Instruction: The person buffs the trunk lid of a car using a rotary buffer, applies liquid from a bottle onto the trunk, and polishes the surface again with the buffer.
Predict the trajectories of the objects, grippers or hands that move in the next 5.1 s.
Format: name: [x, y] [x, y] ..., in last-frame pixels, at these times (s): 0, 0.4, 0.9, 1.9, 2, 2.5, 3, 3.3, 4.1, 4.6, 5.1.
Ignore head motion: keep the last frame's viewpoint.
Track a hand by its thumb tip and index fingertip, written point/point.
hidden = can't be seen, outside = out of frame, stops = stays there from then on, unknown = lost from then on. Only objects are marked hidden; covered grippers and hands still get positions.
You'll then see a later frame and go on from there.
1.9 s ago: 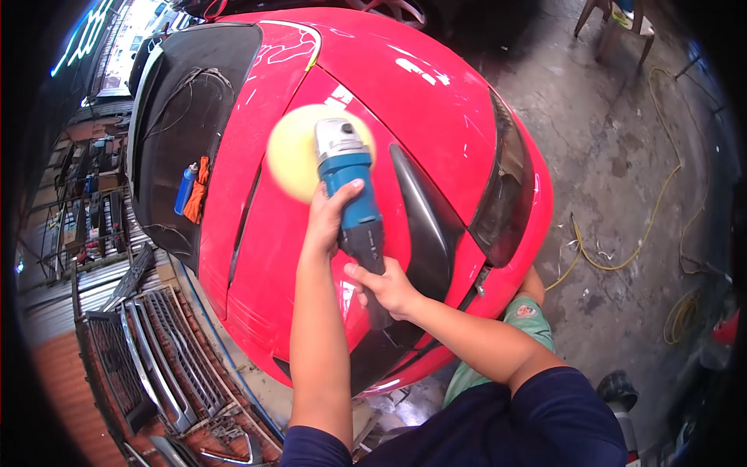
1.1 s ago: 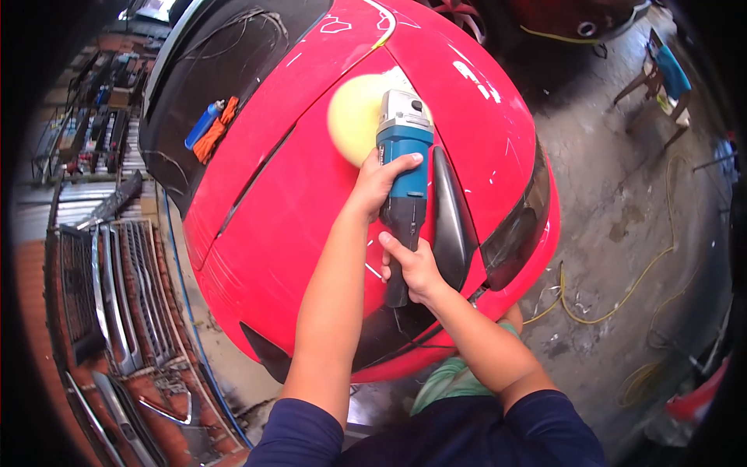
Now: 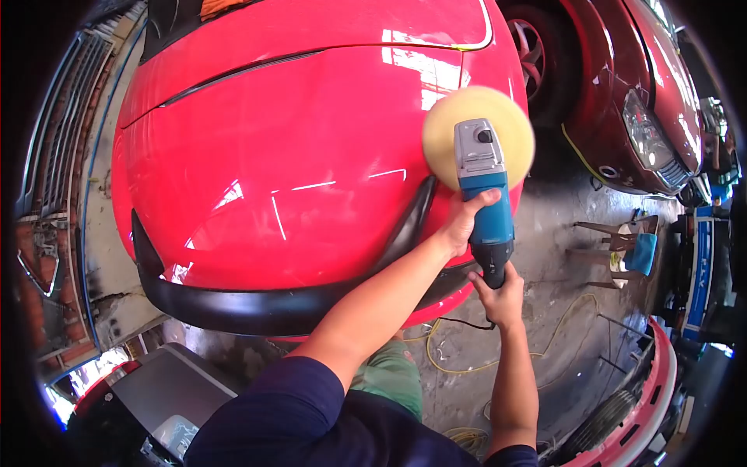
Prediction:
blue rotary buffer with yellow pad: [483, 182] [485, 194] [485, 206] [505, 219] [517, 234] [345, 215] [423, 194] [408, 191] [277, 245] [299, 168] [340, 88]
left hand: [496, 191]/[496, 188] [494, 202]/[502, 206] [490, 216]/[503, 219] [511, 232]/[516, 232] [523, 252]/[527, 244] [351, 222]/[354, 208] [436, 206]/[422, 176] [428, 206]/[416, 183] [280, 255]/[288, 245] [303, 162]/[323, 164] [342, 64]/[373, 81]
right hand: [470, 275]/[485, 268] [458, 287]/[480, 286] [458, 306]/[483, 307] [466, 311]/[484, 308] [464, 324]/[481, 321] [306, 317]/[316, 311] [336, 253]/[336, 259] [324, 256]/[325, 261] [265, 343]/[276, 334] [275, 267]/[294, 265] [341, 161]/[349, 195]

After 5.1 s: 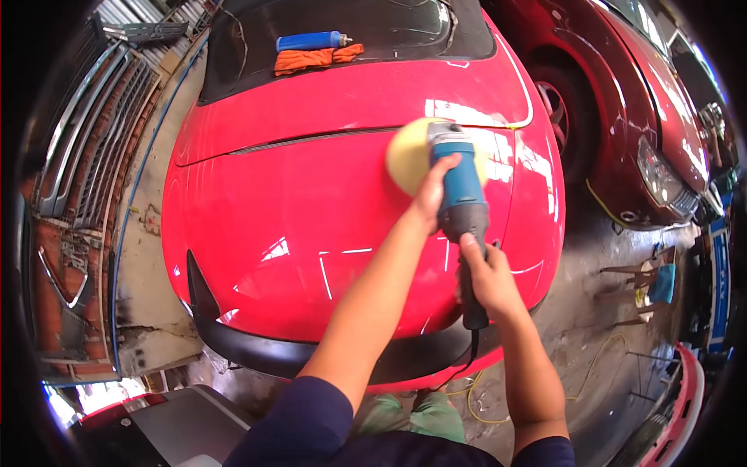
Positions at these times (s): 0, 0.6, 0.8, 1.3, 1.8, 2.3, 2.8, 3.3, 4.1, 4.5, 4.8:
blue rotary buffer with yellow pad: [455, 175] [435, 176] [458, 168] [527, 164] [488, 170] [521, 168] [509, 166] [483, 179] [530, 190] [505, 247] [432, 309]
left hand: [455, 154]/[471, 168] [414, 149]/[436, 160] [446, 153]/[469, 166] [526, 146]/[529, 157] [479, 148]/[494, 164] [518, 152]/[523, 164] [507, 145]/[513, 160] [477, 159]/[485, 172] [530, 171]/[534, 189] [506, 239]/[511, 248] [426, 304]/[438, 305]
right hand: [466, 235]/[462, 261] [456, 229]/[466, 253] [486, 231]/[490, 253] [540, 211]/[532, 234] [508, 228]/[502, 248] [535, 219]/[528, 241] [522, 219]/[515, 239] [492, 238]/[486, 258] [536, 243]/[526, 261] [511, 319]/[505, 328] [443, 385]/[446, 380]

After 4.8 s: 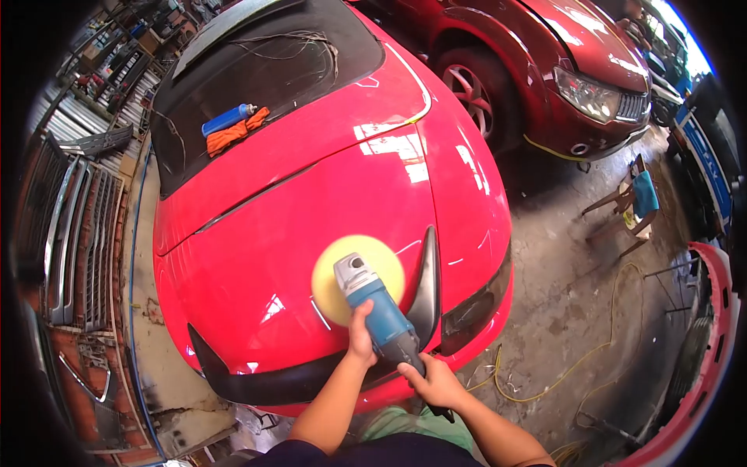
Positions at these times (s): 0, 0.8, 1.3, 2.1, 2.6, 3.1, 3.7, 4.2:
blue rotary buffer with yellow pad: [371, 304] [389, 251] [275, 443] [276, 424] [406, 243] [413, 230] [432, 205] [429, 193]
left hand: [364, 301]/[384, 300] [387, 242]/[402, 242] outside/[286, 438] [280, 425]/[284, 405] [411, 246]/[404, 235] [422, 237]/[408, 227] [437, 209]/[426, 205] [435, 192]/[429, 197]
right hand: [399, 367]/[414, 366] [410, 312]/[415, 324] outside/[343, 465] outside [403, 302]/[395, 324] [420, 292]/[413, 314] [429, 259]/[415, 286] [426, 245]/[413, 271]

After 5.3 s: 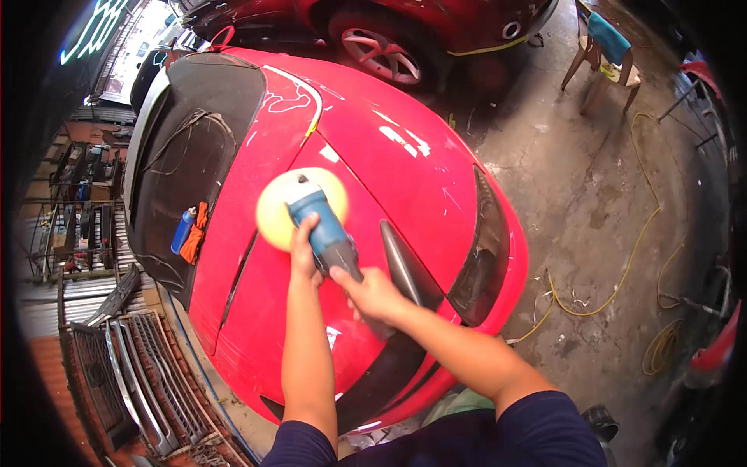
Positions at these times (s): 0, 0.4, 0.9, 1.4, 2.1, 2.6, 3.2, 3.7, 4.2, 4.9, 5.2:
blue rotary buffer with yellow pad: [314, 218] [308, 396] outside outside outside [362, 451] [335, 450] [390, 430] [445, 385] [444, 393] [432, 413]
left hand: [312, 213]/[328, 216] [297, 419]/[316, 382] outside outside outside [351, 455]/[363, 446] [327, 450]/[338, 443] [377, 435]/[389, 423] [446, 380]/[449, 366] [431, 387]/[447, 375] [420, 408]/[438, 399]
right hand: [333, 270]/[346, 294] [373, 448]/[386, 420] outside outside outside outside outside/[374, 462] [424, 457]/[435, 445] [457, 427]/[469, 419] [466, 430]/[478, 415] [458, 446]/[472, 432]

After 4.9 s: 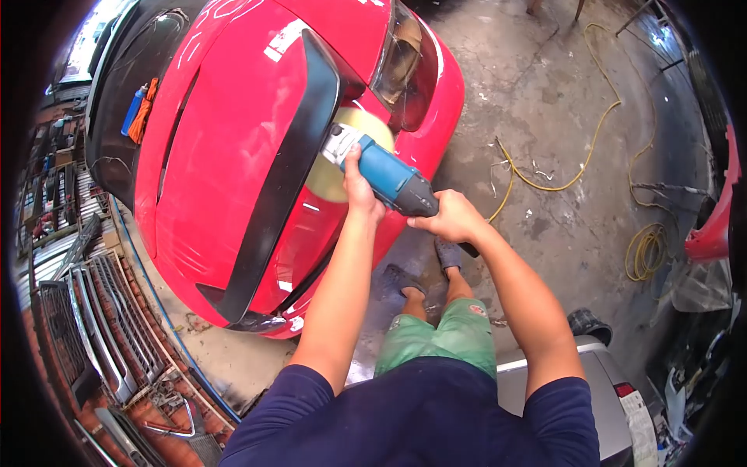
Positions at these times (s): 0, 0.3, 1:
blue rotary buffer with yellow pad: [370, 163] [362, 209] [325, 388]
left hand: [350, 146]/[373, 147] [344, 197]/[369, 194] [316, 393]/[323, 377]
right hand: [412, 226]/[428, 215] [408, 268]/[427, 251] [367, 396]/[371, 367]

